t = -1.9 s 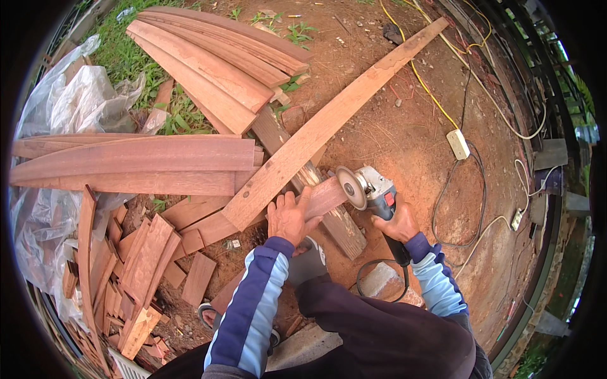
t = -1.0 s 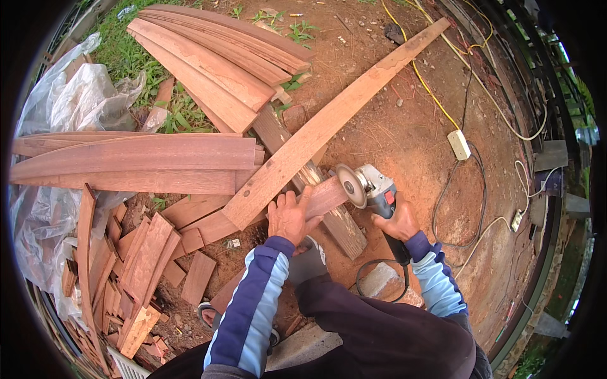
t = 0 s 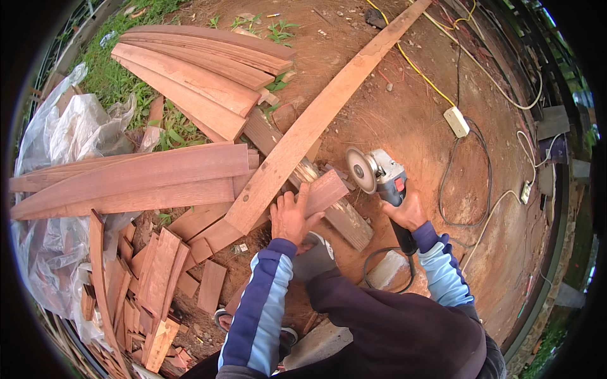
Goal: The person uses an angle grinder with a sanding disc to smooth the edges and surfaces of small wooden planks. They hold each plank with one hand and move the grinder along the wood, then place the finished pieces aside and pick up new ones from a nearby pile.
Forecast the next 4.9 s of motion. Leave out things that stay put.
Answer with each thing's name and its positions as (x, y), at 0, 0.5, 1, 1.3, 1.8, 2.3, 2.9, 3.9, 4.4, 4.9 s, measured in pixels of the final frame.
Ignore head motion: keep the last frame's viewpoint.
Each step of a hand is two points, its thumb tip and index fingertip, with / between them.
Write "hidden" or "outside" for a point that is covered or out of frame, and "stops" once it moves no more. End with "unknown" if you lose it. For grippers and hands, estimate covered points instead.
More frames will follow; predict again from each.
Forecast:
angle grinder with sanding disc: (388, 181) (404, 173) (401, 169) (403, 168) (403, 169) (401, 171) (403, 173) (384, 180) stops
short reddish wooden plank: (318, 197) (278, 241) (256, 285) (248, 293) (241, 292) (247, 294) (256, 286) (253, 293) stops
left hand: (318, 215)/(304, 184) (292, 256)/(263, 229) (270, 286)/(251, 267) (273, 283)/(275, 271) (274, 284)/(279, 273) (277, 288)/(275, 280) (275, 294)/(248, 268) (396, 254)/(388, 224) (383, 254)/(368, 226) (384, 253)/(362, 223)
right hand: (383, 200)/(397, 185) (395, 187)/(407, 175) (393, 184)/(401, 174) (394, 184)/(403, 174) (395, 185)/(402, 175) (391, 186)/(402, 176) (393, 187)/(402, 176) (376, 198)/(380, 189) (364, 210)/(373, 193) (368, 201)/(365, 196)

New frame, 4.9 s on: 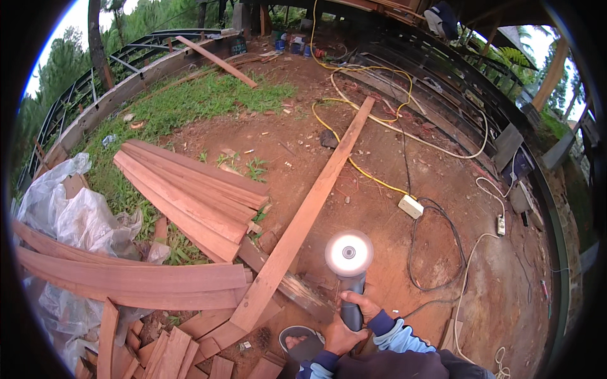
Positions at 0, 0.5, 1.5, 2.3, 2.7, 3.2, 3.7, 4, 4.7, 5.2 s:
angle grinder with sanding disc: (352, 279) (362, 275) (368, 281) (362, 283) (360, 284) stops
short reddish wooden plank: (221, 369) (214, 377) (255, 346) (301, 297) stops
left hand: (365, 330)/(343, 313) (242, 366)/(226, 360) (267, 360)/(238, 344) (310, 312)/(294, 288) stops
right hand: (341, 295)/(339, 292) (356, 290)/(353, 291) (362, 292)/(362, 291) (360, 300)/(366, 285) (363, 301)/(371, 282) stops

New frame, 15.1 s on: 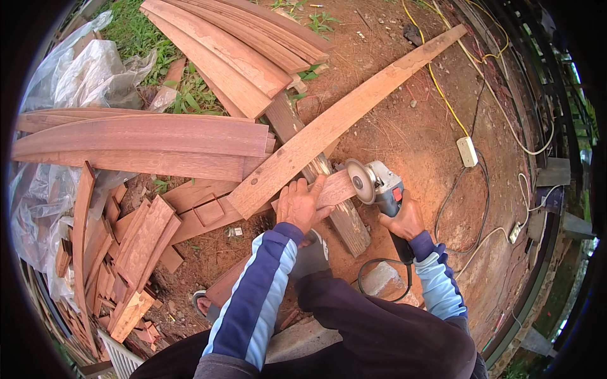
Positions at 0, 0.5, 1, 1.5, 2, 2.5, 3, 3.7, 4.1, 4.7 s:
angle grinder with sanding disc: (384, 189) (402, 184) (403, 187) (399, 192) (399, 193) (396, 195) (394, 196) (398, 195) (402, 195) (403, 198)
short reddish wooden plank: (326, 192) (331, 194) (265, 239) (229, 285) (234, 284) (241, 282) (238, 284) (233, 286) (224, 292) (224, 292)
left hand: (330, 209)/(321, 176) (329, 214)/(316, 175) (278, 248)/(249, 214) (241, 292)/(219, 265) (254, 292)/(230, 267) (254, 292)/(233, 264) (251, 292)/(233, 265) (258, 291)/(234, 263) (185, 251)/(161, 240) (158, 265)/(137, 245)
right hand: (382, 213)/(399, 196) (392, 205)/(409, 192) (390, 203)/(399, 194) (385, 205)/(394, 195) (385, 206)/(393, 196) (383, 208)/(392, 198) (382, 209)/(392, 198) (388, 207)/(399, 195) (390, 205)/(400, 194) (391, 212)/(401, 200)

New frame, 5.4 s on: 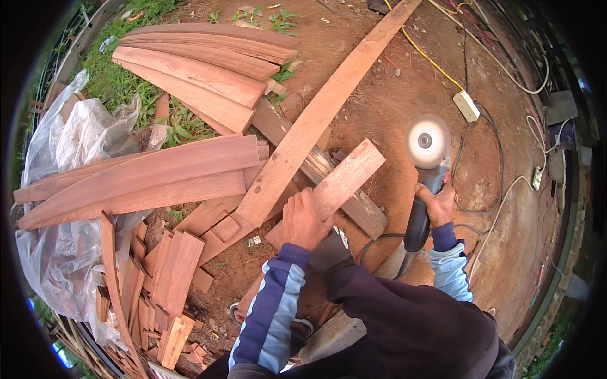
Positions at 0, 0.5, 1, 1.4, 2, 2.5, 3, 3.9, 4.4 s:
angle grinder with sanding disc: (430, 174) (422, 175) (409, 176) (402, 178) (399, 184) stops
longer pale reddish wooden plank: (330, 190) (332, 183) (335, 180) stops
right hand: (420, 186)/(427, 177) (411, 189)/(421, 179) (401, 196)/(413, 179) (401, 203)/(416, 184) (403, 211)/(416, 189) stops

